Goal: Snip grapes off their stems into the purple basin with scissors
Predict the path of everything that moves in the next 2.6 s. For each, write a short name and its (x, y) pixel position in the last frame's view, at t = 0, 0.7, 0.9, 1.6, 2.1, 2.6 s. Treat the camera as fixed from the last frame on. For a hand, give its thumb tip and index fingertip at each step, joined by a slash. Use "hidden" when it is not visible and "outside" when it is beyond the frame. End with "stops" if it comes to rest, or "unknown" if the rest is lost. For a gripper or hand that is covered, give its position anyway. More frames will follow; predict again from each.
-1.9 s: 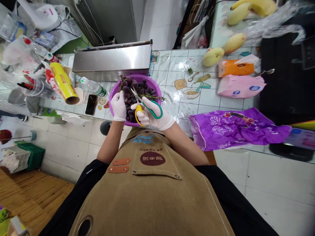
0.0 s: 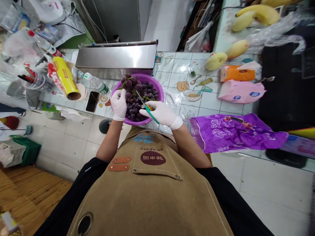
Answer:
green and yellow scissors: (146, 107) (144, 106) (141, 107) (197, 78) (188, 74) hidden
bunch of purple grapes on a green stem: (133, 87) (133, 87) (127, 86) (124, 96) (124, 97) (126, 98)
left hand: (125, 86)/(126, 96) (124, 88)/(125, 96) (117, 88)/(119, 97) (112, 89)/(109, 100) (112, 95)/(107, 101) (113, 93)/(110, 100)
right hand: (138, 111)/(147, 113) (136, 113)/(145, 116) (132, 112)/(141, 115) (191, 80)/(194, 77) (187, 81)/(187, 76) unknown

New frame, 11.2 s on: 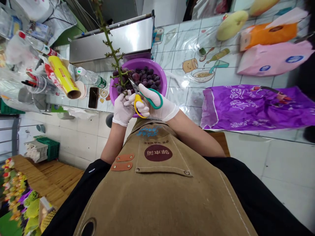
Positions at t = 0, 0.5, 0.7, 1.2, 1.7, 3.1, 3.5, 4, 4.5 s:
green and yellow scissors: (139, 93) (140, 93) (140, 93) (144, 93) (143, 98) (145, 105) (141, 102) (138, 99) (137, 98)
bunch of purple grapes on a green stem: (118, 64) (121, 64) (123, 64) (127, 65) (130, 67) (123, 71) (134, 68) (136, 70) (137, 69)
right hand: (134, 78)/(129, 101) (135, 75)/(130, 100) (135, 75)/(130, 100) (138, 77)/(135, 99) (136, 83)/(137, 102) (142, 111)/(148, 111) (132, 100)/(136, 112) (129, 94)/(131, 108) (127, 87)/(130, 105)

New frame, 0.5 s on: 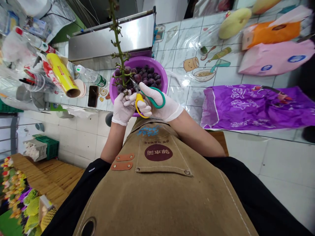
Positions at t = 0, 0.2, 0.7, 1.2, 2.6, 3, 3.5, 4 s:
green and yellow scissors: (140, 92) (140, 92) (145, 93) (144, 97) (146, 104) (141, 102) (138, 99) (137, 97)
bunch of purple grapes on a green stem: (122, 62) (123, 62) (128, 63) (130, 65) (123, 69) (134, 67) (137, 69) (137, 68)
right hand: (136, 74)/(131, 99) (136, 73)/(130, 99) (139, 75)/(135, 98) (137, 81)/(137, 102) (142, 110)/(148, 110) (133, 99)/(136, 111) (129, 93)/(131, 107) (128, 86)/(130, 104)

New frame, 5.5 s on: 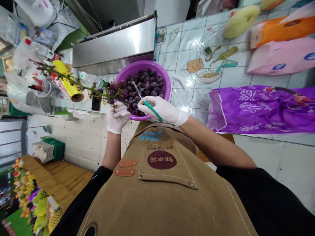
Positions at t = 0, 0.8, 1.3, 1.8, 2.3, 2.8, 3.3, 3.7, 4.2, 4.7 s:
green and yellow scissors: (144, 102) (143, 113) (133, 119) (135, 116) (142, 108) (142, 103) (142, 103) (152, 104) (153, 102) (157, 104)
bunch of purple grapes on a green stem: (98, 92) (113, 111) (103, 116) (113, 110) (124, 105) (118, 91) (116, 92) (119, 85) (150, 80) (162, 85)
left hand: (118, 102)/(116, 106) (116, 103)/(115, 112) (117, 106)/(116, 115) (120, 104)/(119, 113) (127, 101)/(123, 107) (128, 101)/(124, 104) (128, 101)/(124, 104) (130, 101)/(128, 103) (131, 97)/(132, 100) (137, 99)/(138, 104)
right hand: (132, 107)/(142, 110) (135, 124)/(140, 121) (117, 123)/(131, 131) (120, 110)/(127, 125) (134, 97)/(134, 113) (137, 93)/(133, 109) (134, 93)/(134, 107) (144, 97)/(143, 113) (151, 93)/(144, 109) (155, 91)/(150, 111)

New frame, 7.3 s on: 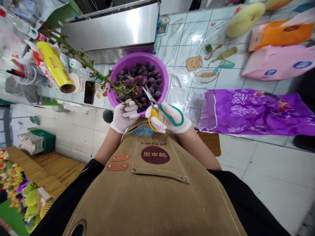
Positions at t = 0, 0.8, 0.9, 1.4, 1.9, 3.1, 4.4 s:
green and yellow scissors: (155, 104) (150, 109) (150, 109) (151, 107) (151, 107) (148, 104) (159, 91)
bunch of purple grapes on a green stem: (106, 79) (130, 66) (127, 66) (122, 69) (128, 67) (112, 64) (109, 80)
left hand: (129, 100)/(127, 105) (131, 98)/(135, 100) (132, 97)/(136, 101) (134, 97)/(135, 103) (136, 98)/(135, 103) (128, 92)/(130, 93) (137, 103)/(134, 110)
right hand: (161, 99)/(147, 117) (153, 105)/(145, 121) (153, 102)/(144, 121) (153, 93)/(140, 114) (153, 94)/(143, 113) (146, 94)/(135, 107) (140, 103)/(152, 91)

